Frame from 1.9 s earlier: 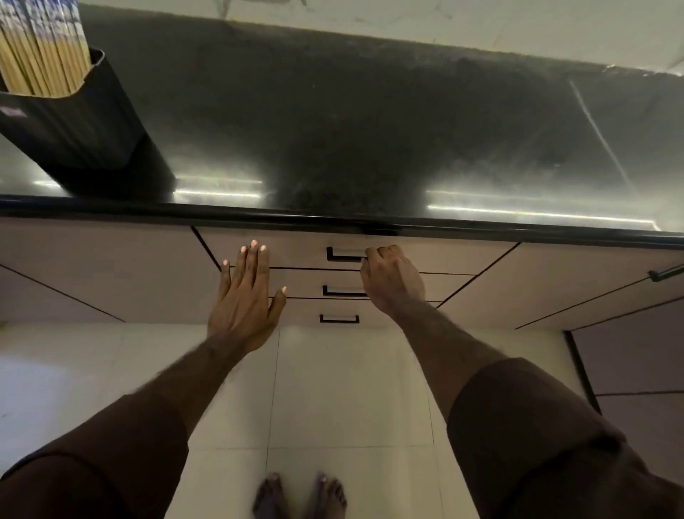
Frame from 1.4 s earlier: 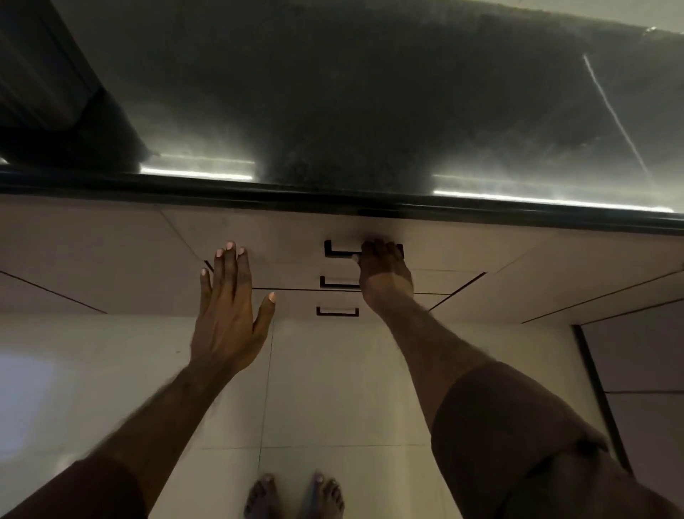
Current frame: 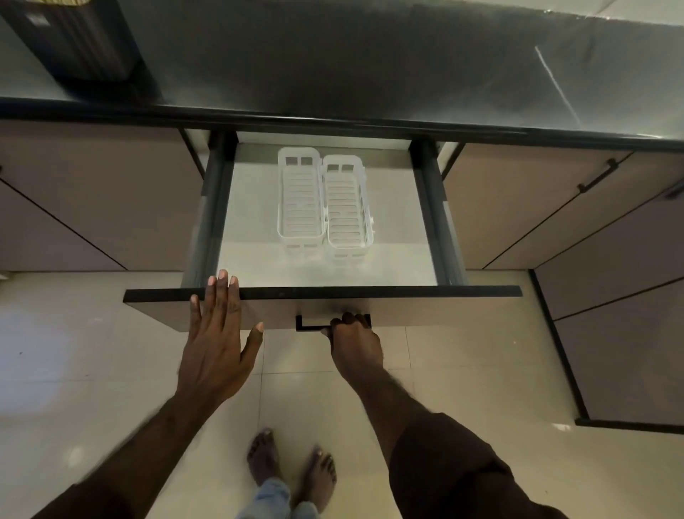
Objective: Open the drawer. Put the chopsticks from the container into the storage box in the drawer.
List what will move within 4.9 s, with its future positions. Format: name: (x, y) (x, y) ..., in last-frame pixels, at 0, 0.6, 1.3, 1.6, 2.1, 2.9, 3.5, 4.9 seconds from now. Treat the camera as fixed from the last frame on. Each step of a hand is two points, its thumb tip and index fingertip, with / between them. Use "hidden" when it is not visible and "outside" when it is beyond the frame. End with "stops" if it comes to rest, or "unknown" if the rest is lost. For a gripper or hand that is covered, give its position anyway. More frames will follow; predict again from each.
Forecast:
kitchen drawer with black handle: (324, 251) (335, 264) stops
left hand: (262, 324)/(233, 279) (267, 333)/(235, 279) (22, 134)/outside outside outside outside outside outside
right hand: (325, 335)/(329, 326) (330, 339)/(336, 345) (122, 117)/(152, 129) outside outside outside outside outside

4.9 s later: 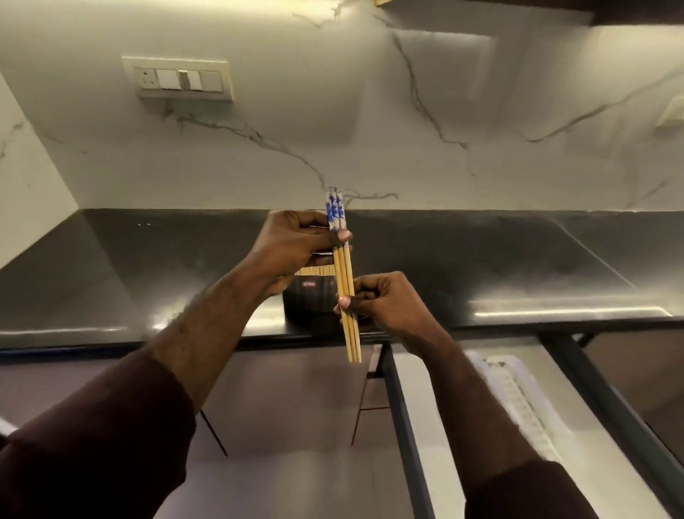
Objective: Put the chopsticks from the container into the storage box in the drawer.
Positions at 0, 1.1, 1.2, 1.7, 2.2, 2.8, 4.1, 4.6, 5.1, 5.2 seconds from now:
bunch of blue-patterned wooden chopsticks: (343, 274) (490, 401) (484, 406) (472, 419) (471, 421) stops
left hand: (346, 236)/(345, 225) (494, 396)/(484, 370) (488, 403)/(476, 372) (482, 424)/(479, 392) (488, 425)/(480, 398) (492, 402)/(486, 376) (288, 225)/(287, 212) (297, 231)/(299, 221) (297, 227)/(298, 221) (294, 223)/(295, 215)
right hand: (344, 300)/(338, 293) (492, 409)/(489, 414) (488, 414)/(485, 419) (483, 423)/(480, 432) (478, 416)/(478, 416) (494, 390)/(487, 389) (302, 232)/(301, 223) (295, 231)/(294, 227) (294, 234)/(296, 235) (293, 234)/(296, 235)

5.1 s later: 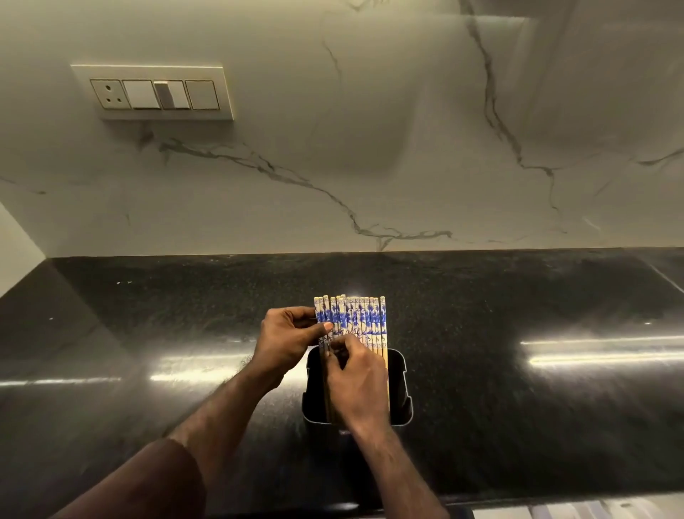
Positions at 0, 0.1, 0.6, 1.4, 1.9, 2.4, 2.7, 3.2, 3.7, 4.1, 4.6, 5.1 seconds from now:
bunch of blue-patterned wooden chopsticks: (325, 355) (322, 353) (327, 315) outside outside outside outside outside outside stops
left hand: (331, 328)/(331, 317) (326, 324)/(328, 311) (321, 257)/(318, 228) outside outside outside outside outside outside outside (416, 370)/(414, 314) (317, 331)/(315, 298)
right hand: (326, 345)/(329, 342) (325, 344)/(329, 341) (330, 357)/(329, 334) outside outside outside outside outside outside outside (477, 394)/(475, 362) (341, 358)/(341, 338)

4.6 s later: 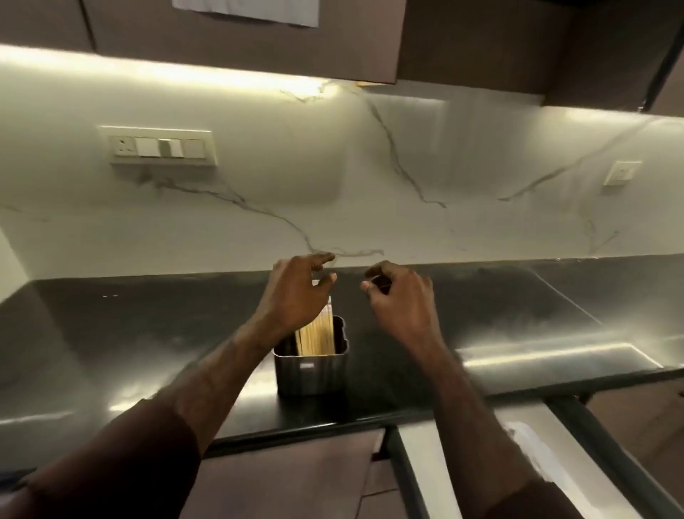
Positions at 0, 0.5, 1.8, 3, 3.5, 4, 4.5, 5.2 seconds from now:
bunch of blue-patterned wooden chopsticks: hidden (292, 316) (293, 306) (514, 368) (556, 441) (519, 505) (503, 499) (493, 513)
left hand: (334, 273)/(333, 250) (284, 290)/(282, 272) (296, 280)/(296, 269) (534, 321)/(524, 307) (576, 401)/(567, 390) (524, 481)/(520, 473) (505, 471)/(504, 473) (508, 491)/(495, 462)
right hand: (363, 283)/(364, 272) (299, 307)/(300, 297) (291, 298)/(295, 298) (543, 444)/(536, 438) (600, 507)/(597, 507) outside (533, 518)/(537, 515) outside/(515, 505)

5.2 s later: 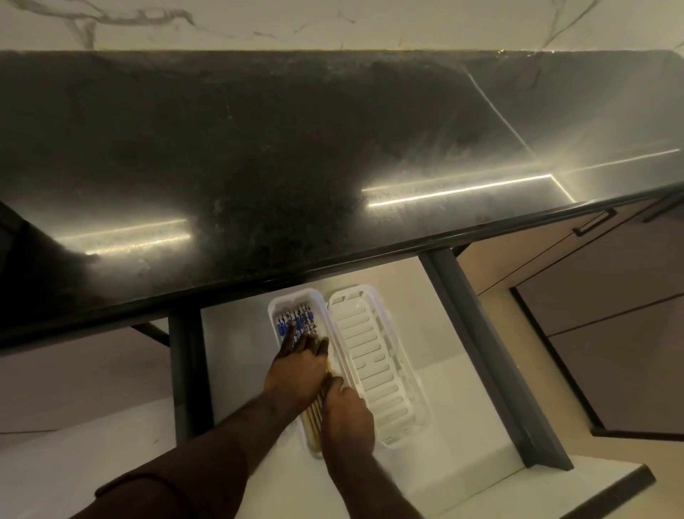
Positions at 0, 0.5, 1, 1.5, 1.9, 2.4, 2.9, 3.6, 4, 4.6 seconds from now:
left hand: (328, 366)/(324, 334) (322, 365)/(325, 339) (357, 341)/(355, 290) unknown
right hand: (320, 401)/(331, 380) (327, 409)/(331, 392) (375, 384)/(375, 351) unknown

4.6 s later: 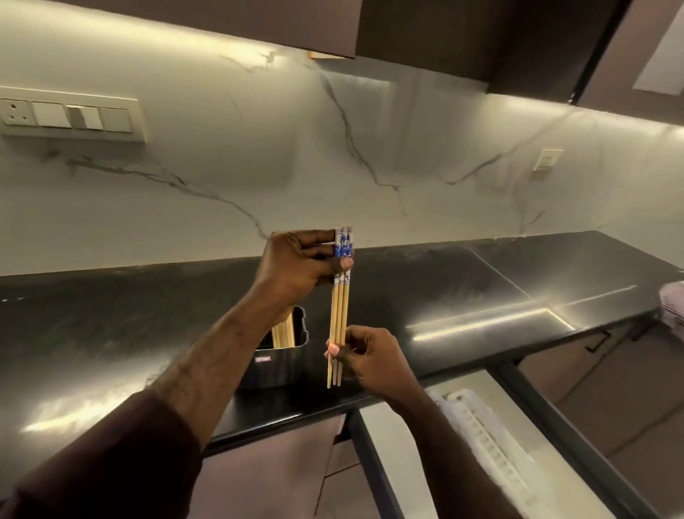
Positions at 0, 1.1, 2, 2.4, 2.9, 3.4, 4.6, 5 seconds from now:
bunch of blue-patterned wooden chopsticks: (339, 306) (526, 420) (480, 457) (484, 459) (486, 458) (496, 456) hidden hidden
left hand: (349, 265)/(348, 238) (526, 385)/(521, 378) (479, 439)/(471, 433) (484, 452)/(475, 441) (487, 452)/(475, 449) (494, 427)/(489, 424) (315, 291)/(311, 275) (271, 281)/(265, 256)
right hand: (331, 347)/(328, 344) (530, 447)/(533, 455) (491, 466)/(492, 468) (496, 463)/(494, 464) (498, 465)/(492, 459) (511, 444)/(505, 441) (336, 304)/(332, 296) (278, 306)/(277, 293)

